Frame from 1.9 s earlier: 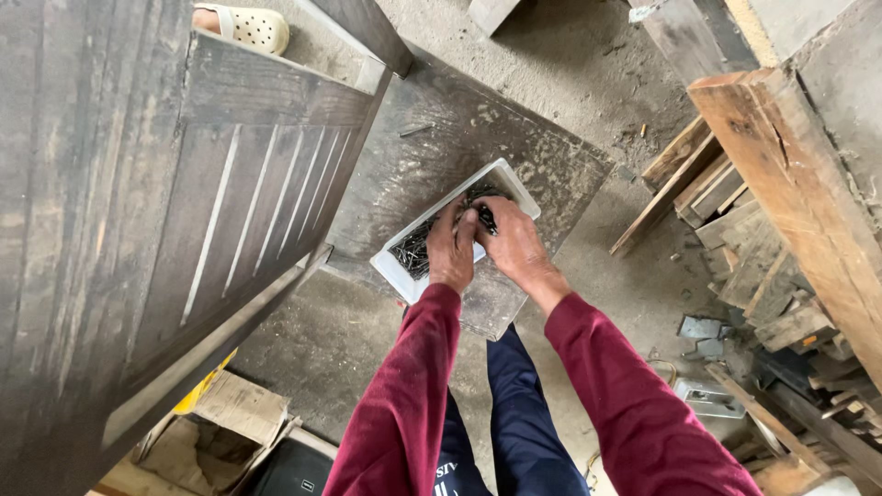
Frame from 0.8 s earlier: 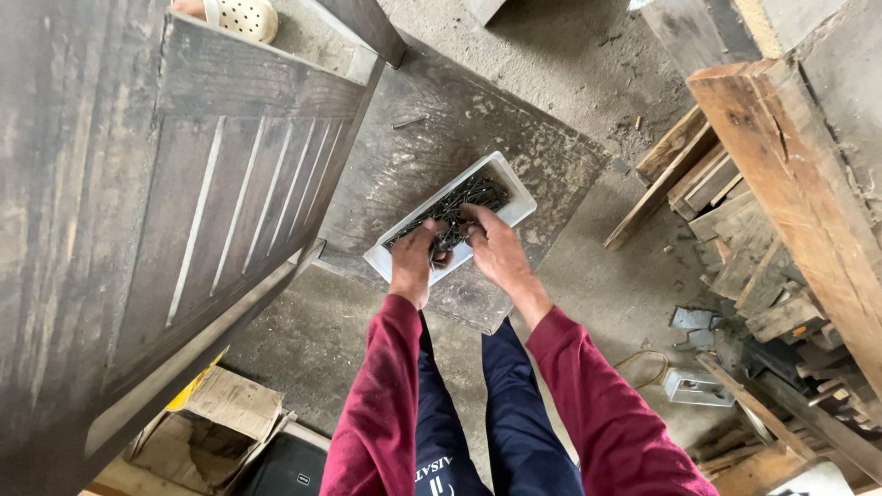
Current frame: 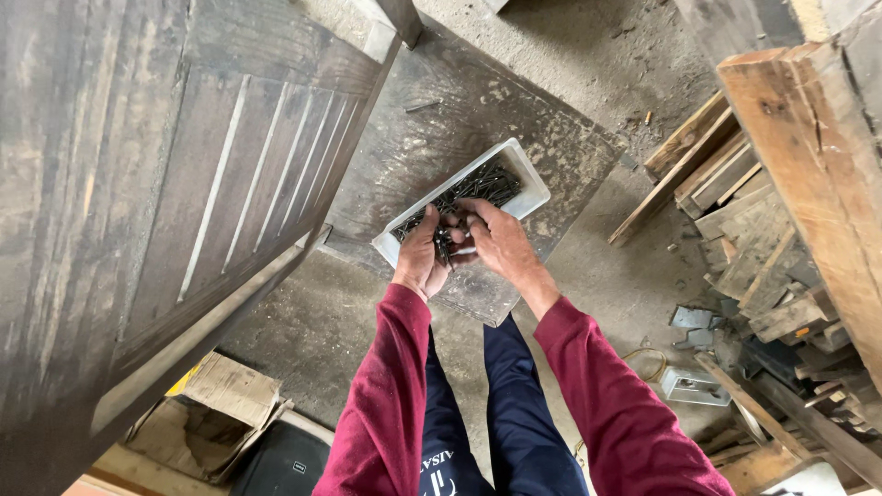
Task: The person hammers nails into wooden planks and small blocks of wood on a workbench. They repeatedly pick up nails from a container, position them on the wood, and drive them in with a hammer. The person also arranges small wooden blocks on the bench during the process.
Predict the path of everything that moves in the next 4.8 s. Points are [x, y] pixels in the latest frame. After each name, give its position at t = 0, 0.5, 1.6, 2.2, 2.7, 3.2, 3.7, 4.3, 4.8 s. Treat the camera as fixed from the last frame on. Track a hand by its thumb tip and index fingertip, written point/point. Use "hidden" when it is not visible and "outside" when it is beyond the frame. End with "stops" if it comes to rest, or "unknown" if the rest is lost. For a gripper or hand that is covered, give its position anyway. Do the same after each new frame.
bunch of dark nails: [445, 240] [448, 228] [451, 219] [438, 212] [444, 220] [438, 223] [443, 230] [437, 218] [442, 229]
left hand: [426, 207]/[450, 224] [423, 201]/[443, 212] [436, 199]/[451, 214] [449, 214]/[454, 197] [404, 191]/[442, 198] [419, 193]/[436, 211] [406, 186]/[432, 202] [413, 185]/[429, 205] [414, 190]/[443, 208]
right hand: [472, 220]/[460, 205] [461, 245]/[471, 236] [475, 207]/[455, 184] [484, 201]/[486, 194] [464, 242]/[471, 220] [463, 248]/[467, 239] [476, 256]/[476, 253] [487, 211]/[496, 202] [493, 228]/[494, 224]

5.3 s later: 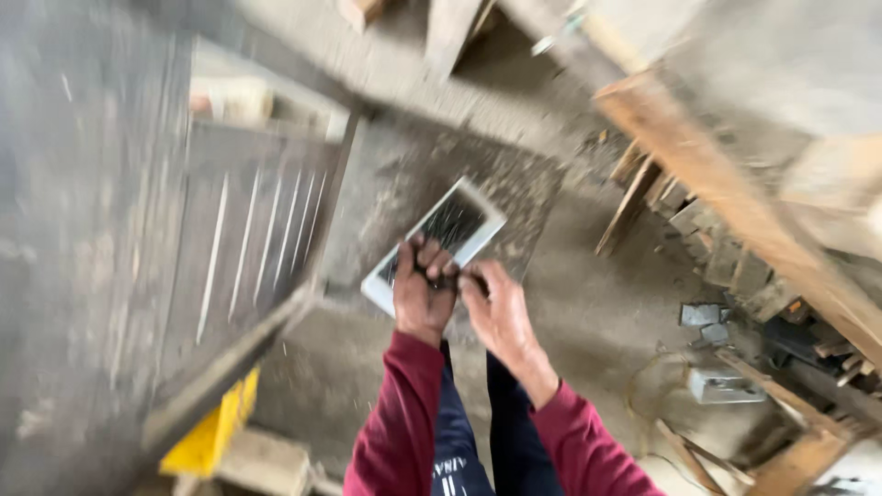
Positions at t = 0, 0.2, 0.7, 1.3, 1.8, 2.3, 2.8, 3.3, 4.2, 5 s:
bunch of dark nails: [438, 277] [474, 299] [544, 339] [592, 461] outside outside outside outside stops
wide weathered wooden plank: hidden [837, 289] [837, 289] [837, 289] [837, 289] [837, 289] [787, 357] [823, 393] outside outside
left hand: [398, 237]/[416, 245] [428, 252]/[452, 273] [516, 290]/[547, 323] [574, 392]/[587, 402] outside outside outside outside outside outside
right hand: [464, 280]/[468, 272] [493, 303]/[499, 298] [556, 361]/[575, 364] outside/[646, 489] outside outside outside outside outside outside

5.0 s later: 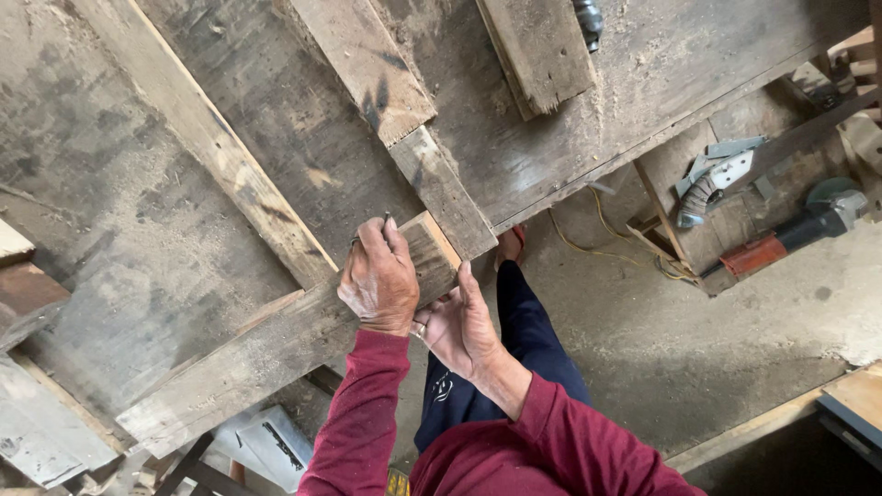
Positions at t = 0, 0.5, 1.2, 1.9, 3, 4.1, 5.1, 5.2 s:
bunch of dark nails: [386, 222] [372, 270] [396, 274] [359, 277] [362, 229] [375, 309] [353, 298] [348, 297]
wide weathered wooden plank: [289, 338] [278, 347] [258, 353] [239, 388] [242, 382] [231, 392] [221, 391] [221, 391]
claw hammer with black grip: [587, 18] [587, 18] outside [577, 318] [507, 354] [475, 409] [438, 451] [452, 493]
left hand: [391, 220]/[381, 224] [385, 250]/[386, 256] [407, 255]/[402, 253] [372, 266]/[381, 268] [389, 221]/[375, 227] [405, 303]/[402, 289] [367, 285]/[365, 272] [361, 286]/[355, 273]
right hand: [471, 263]/[417, 265] [485, 246]/[485, 242] outside [560, 334]/[567, 317] [556, 308]/[534, 288] [488, 419]/[495, 392] [486, 426]/[498, 432] [495, 449]/[501, 449]

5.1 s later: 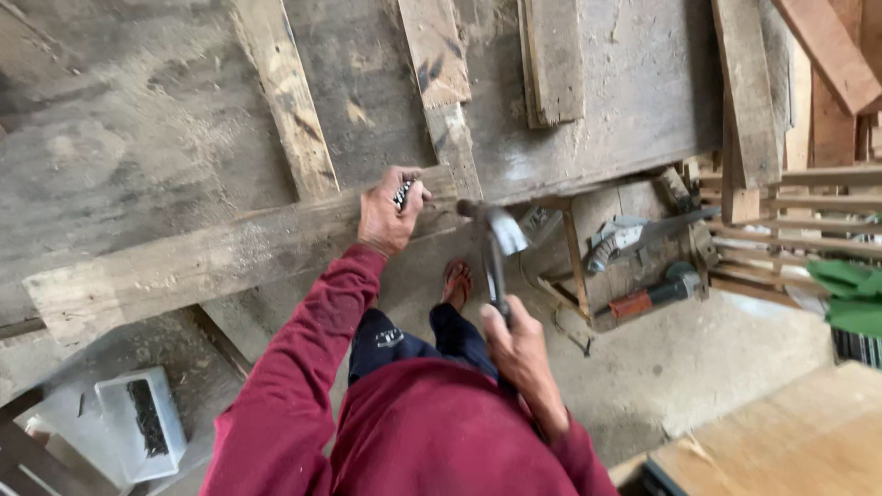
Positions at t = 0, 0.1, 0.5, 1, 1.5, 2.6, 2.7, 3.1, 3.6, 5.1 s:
bunch of dark nails: [402, 193] [402, 188] [374, 168] [377, 173] [376, 183] [365, 200] [371, 206] [394, 194] [396, 194] [299, 194]
claw hammer with black grip: [495, 280] [528, 278] [554, 274] [730, 392] [644, 312] [481, 257] [482, 259] [492, 261] [486, 242] [698, 294]
left hand: [421, 182]/[420, 174] [420, 178]/[414, 170] [391, 162]/[389, 163] [390, 161]/[384, 159] [393, 160]/[386, 164] [363, 167]/[363, 179] [366, 171]/[367, 182] [414, 182]/[406, 176] [412, 180]/[406, 175] [306, 185]/[296, 176]
right hand: [497, 313]/[502, 324] [518, 312]/[516, 320] [517, 323]/[513, 327] [620, 358]/[592, 329] [532, 299]/[524, 301] [481, 284]/[489, 291] [481, 285]/[491, 293] [488, 293]/[495, 298] [491, 270]/[496, 284] [569, 298]/[533, 296]

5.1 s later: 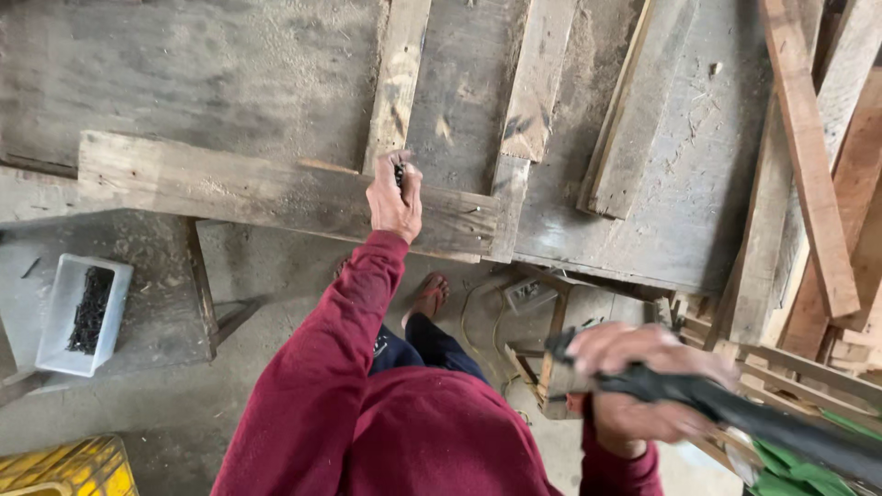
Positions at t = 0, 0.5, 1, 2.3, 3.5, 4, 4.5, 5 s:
bunch of dark nails: [398, 172] [392, 175] [397, 164] [53, 208] hidden hidden hidden hidden
wide weathered wooden plank: [289, 194] [289, 194] [289, 194] [289, 194] [298, 193] [302, 197] [293, 197] [311, 196]
claw hammer with black grip: [744, 411] [776, 422] [675, 377] [557, 210] stops
left hand: [409, 169]/[404, 157] [403, 155]/[402, 151] [406, 157]/[404, 143] [66, 191]/[39, 179] [294, 240]/[305, 146] [297, 235]/[305, 159] [309, 244]/[310, 159] [307, 239]/[312, 158]
right hand: [611, 369]/[575, 354] [598, 334]/[579, 309] [526, 310]/[522, 306] [364, 260]/[383, 219] [316, 235]/[354, 171] [334, 223]/[359, 174] [321, 243]/[355, 177] [327, 238]/[355, 177]

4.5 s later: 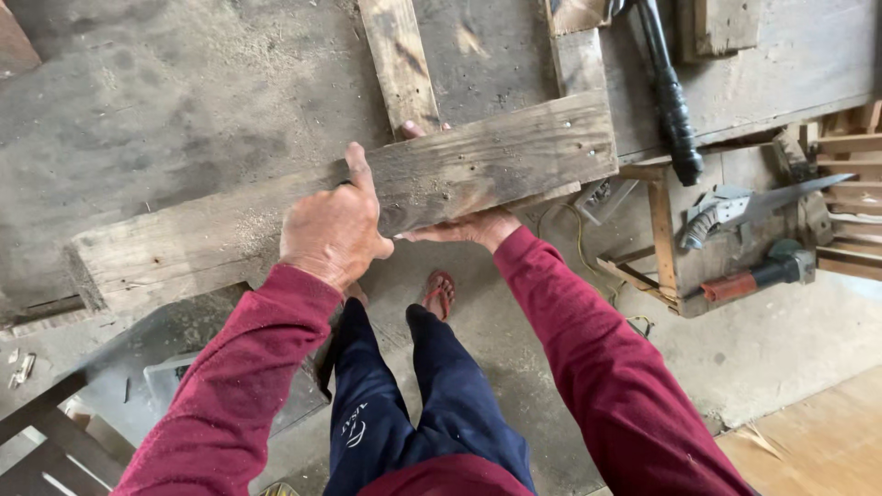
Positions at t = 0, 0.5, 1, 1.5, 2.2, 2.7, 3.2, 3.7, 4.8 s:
bunch of dark nails: hidden hidden hidden hidden hidden [351, 210] [457, 207] [435, 234] [387, 200]
wide weathered wooden plank: [351, 203] [372, 189] [370, 195] [376, 196] [371, 192] [380, 204] stops
claw hammer with black grip: [663, 72] [663, 72] [663, 72] [663, 72] [663, 72] [663, 72] [651, 51] [662, 195] [492, 298]
left hand: [395, 251]/[348, 144] [390, 246]/[351, 142] [398, 244]/[360, 137] [405, 246]/[364, 143] [408, 241]/[358, 137] [346, 152]/[370, 164] [443, 179]/[450, 149] [424, 196]/[432, 191] [406, 197]/[400, 188]
right hand: [405, 241]/[406, 142] [404, 230]/[404, 141] [417, 242]/[409, 165] [519, 182]/[496, 195] [506, 192]/[489, 196] [533, 244]/[531, 228] [659, 138]/[688, 113] [609, 279]/[613, 272] [488, 364]/[490, 354]

